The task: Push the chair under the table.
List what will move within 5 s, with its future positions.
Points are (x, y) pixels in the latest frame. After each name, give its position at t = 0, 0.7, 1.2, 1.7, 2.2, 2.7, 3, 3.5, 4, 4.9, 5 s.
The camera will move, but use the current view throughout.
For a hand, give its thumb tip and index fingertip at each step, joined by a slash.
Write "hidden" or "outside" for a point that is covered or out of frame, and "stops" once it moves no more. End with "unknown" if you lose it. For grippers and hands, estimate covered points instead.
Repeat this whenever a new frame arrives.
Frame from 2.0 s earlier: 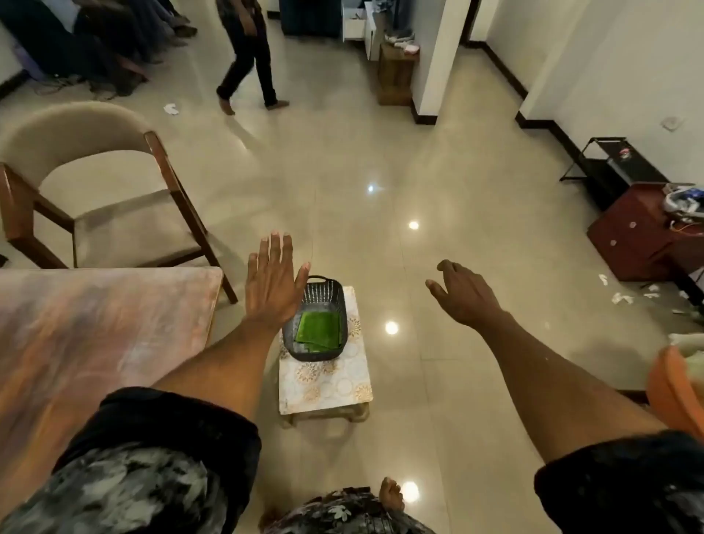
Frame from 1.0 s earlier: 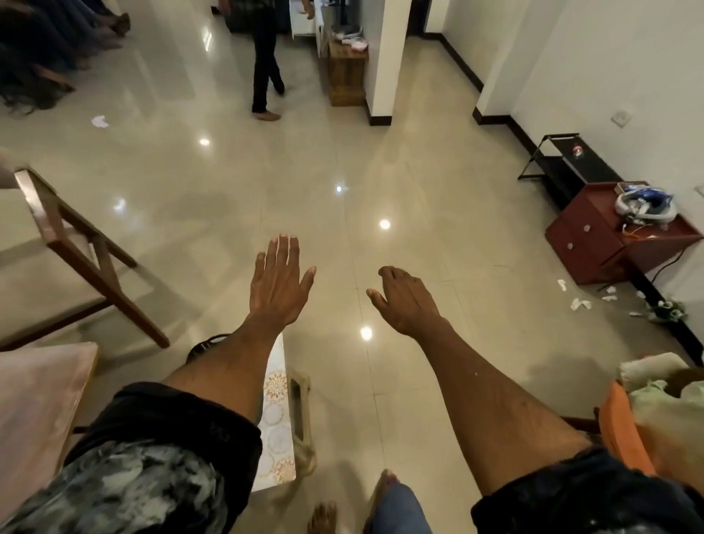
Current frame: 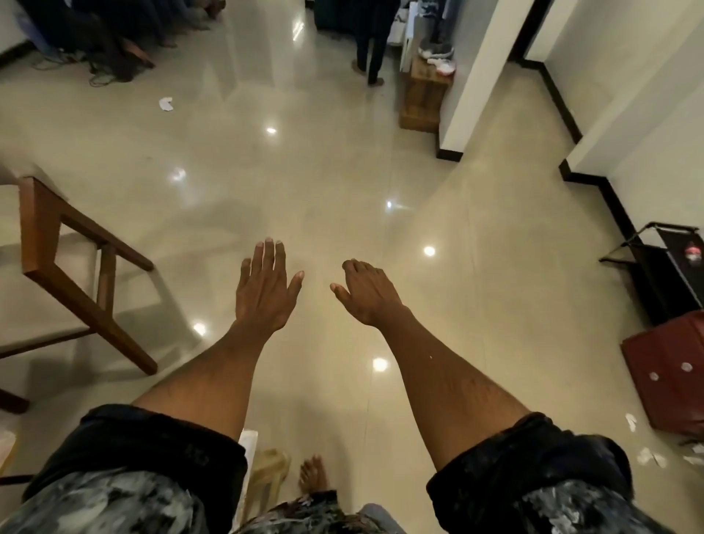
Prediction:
wooden armchair with beige upholstery: (60, 281) (60, 281) (60, 281) (60, 281) (60, 281) (60, 281) (60, 281) (60, 281) (60, 281) (16, 281) (15, 284)
left hand: (297, 273)/(274, 250) (199, 172)/(169, 163) (119, 161)/(85, 158) (41, 135)/(3, 139) outside outside outside outside outside (0, 152)/outside outside
right hand: (335, 282)/(347, 271) (236, 178)/(242, 170) (167, 164)/(172, 161) (92, 133)/(98, 131) (30, 121)/(24, 119) outside outside outside outside outside outside

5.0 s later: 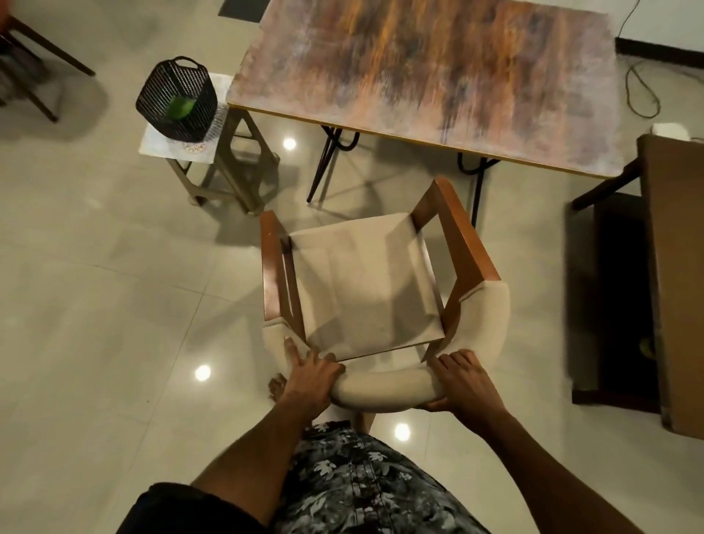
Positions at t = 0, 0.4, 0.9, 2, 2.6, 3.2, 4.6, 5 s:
wooden armchair with beige upholstery: (372, 297) (375, 305) (369, 302) (367, 284) (377, 263) (387, 247) (391, 232) (390, 225)
left hand: (326, 387)/(343, 361) (312, 370)/(326, 352) (286, 363)/(311, 321) (308, 368)/(310, 305) (326, 331)/(328, 273) (340, 313)/(340, 257) (349, 289)/(321, 227) (377, 264)/(364, 234)
right hand: (417, 410)/(433, 371) (390, 419)/(417, 394) (363, 414)/(380, 367) (360, 388)/(374, 351) (377, 347)/(385, 314) (393, 323)/(400, 294) (418, 309)/(440, 278) (477, 260)/(491, 252)

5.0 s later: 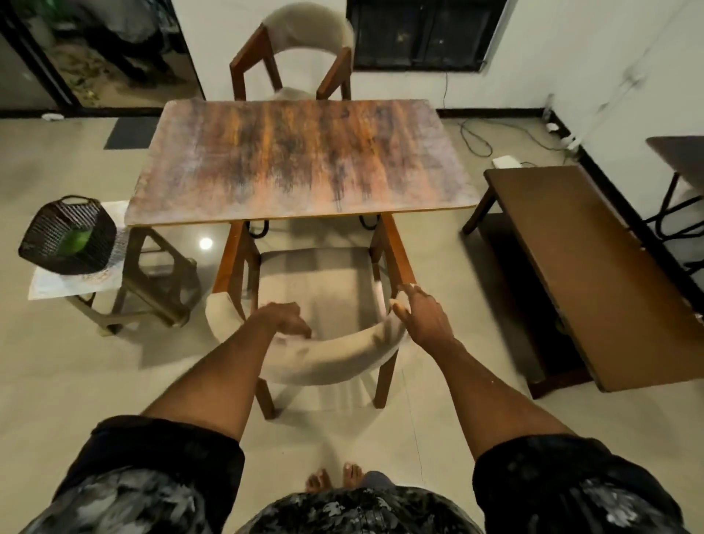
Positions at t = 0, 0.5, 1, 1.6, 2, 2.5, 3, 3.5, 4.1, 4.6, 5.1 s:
left hand: (308, 334)/(290, 311) (428, 238)/(420, 195) (513, 215)/(497, 184) (520, 145)/(498, 126) (505, 121)/(483, 105) (493, 97)/(468, 87) (470, 87)/(448, 78) (450, 83)/(429, 76) (445, 39)/(427, 31) (431, 24)/(413, 18) (411, 9)/(393, 3)
right hand: (390, 302)/(400, 292) (485, 220)/(497, 211) (544, 212)/(551, 205) (540, 150)/(548, 142) (520, 125)/(525, 117) (509, 104)/(507, 101) (489, 90)/(485, 85) (467, 79)/(460, 73) (459, 40)/(452, 37) (442, 24)/(436, 21) (420, 7)/(413, 3)

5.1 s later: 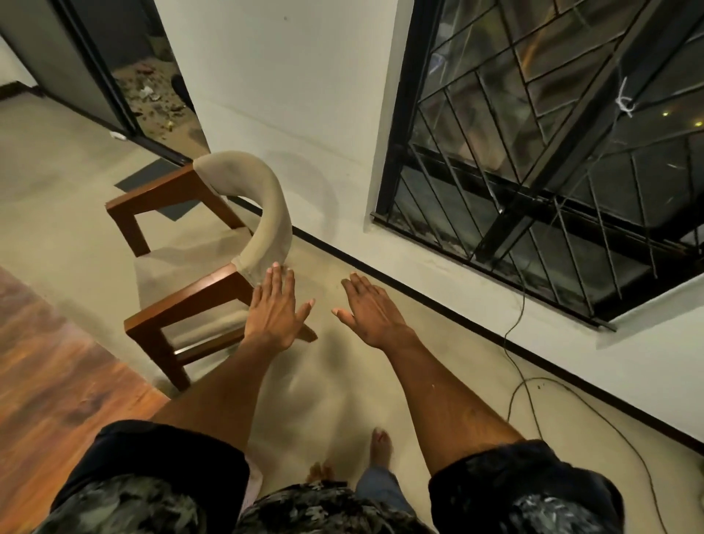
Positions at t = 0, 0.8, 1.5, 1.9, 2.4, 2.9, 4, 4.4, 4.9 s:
wooden armchair with beige upholstery: (204, 270) (204, 270) (204, 270) (204, 270) (204, 270) (216, 257) (233, 256) (239, 262) (231, 262)
left hand: (312, 298)/(287, 266) (284, 232)/(252, 219) (244, 194)/(211, 195) (254, 190)/(222, 197) (283, 202)/(240, 207) (287, 213)/(259, 223) (298, 204)/(283, 217) (306, 200)/(289, 214) (291, 196)/(268, 216)
right hand: (336, 306)/(347, 277) (308, 224)/(303, 202) (268, 178)/(255, 165) (257, 163)/(236, 156) (281, 174)/(258, 169) (276, 176)/(248, 173) (272, 174)/(259, 182) (276, 178)/(251, 183) (263, 178)/(242, 183)

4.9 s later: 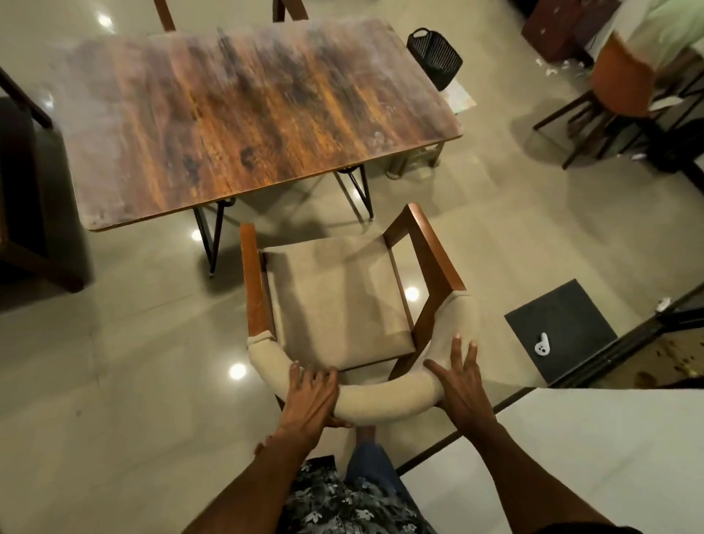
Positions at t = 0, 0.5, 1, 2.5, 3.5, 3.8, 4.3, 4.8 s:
wooden armchair with beige upholstery: (347, 314) (341, 296) (341, 286) (330, 266) (287, 274) stops
left hand: (348, 415)/(333, 362) (362, 380)/(338, 341) (370, 375)/(328, 334) (372, 346)/(310, 321) (447, 214)/(429, 171) (502, 178)/(497, 137) (526, 148)/(524, 112) (513, 124)/(507, 93)
right hand: (428, 400)/(425, 362) (436, 349)/(427, 320) (449, 338)/(443, 293) (440, 326)/(427, 290) (527, 197)/(530, 180) (570, 173)/(575, 160) (582, 148)/(586, 136) (562, 124)/(564, 115)

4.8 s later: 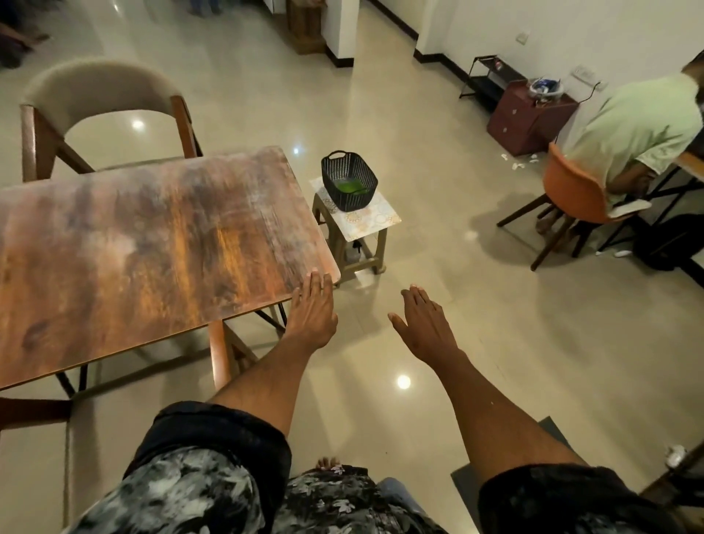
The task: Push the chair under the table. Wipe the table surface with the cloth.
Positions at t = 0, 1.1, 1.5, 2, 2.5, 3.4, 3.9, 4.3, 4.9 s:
left hand: (331, 310)/(323, 271) (342, 231)/(327, 204) (351, 212)/(340, 187) (365, 175)/(352, 153) (350, 148)/(333, 134) (344, 167)/(323, 157) (354, 188)/(335, 182) (358, 213)/(340, 211) (365, 213)/(348, 211)
right hand: (394, 312)/(406, 294) (385, 221)/(389, 206) (387, 202)/(388, 190) (397, 170)/(399, 163) (378, 150)/(375, 142) (372, 157)/(368, 152) (362, 167)/(357, 162) (351, 185)/(342, 174) (356, 185)/(346, 182)

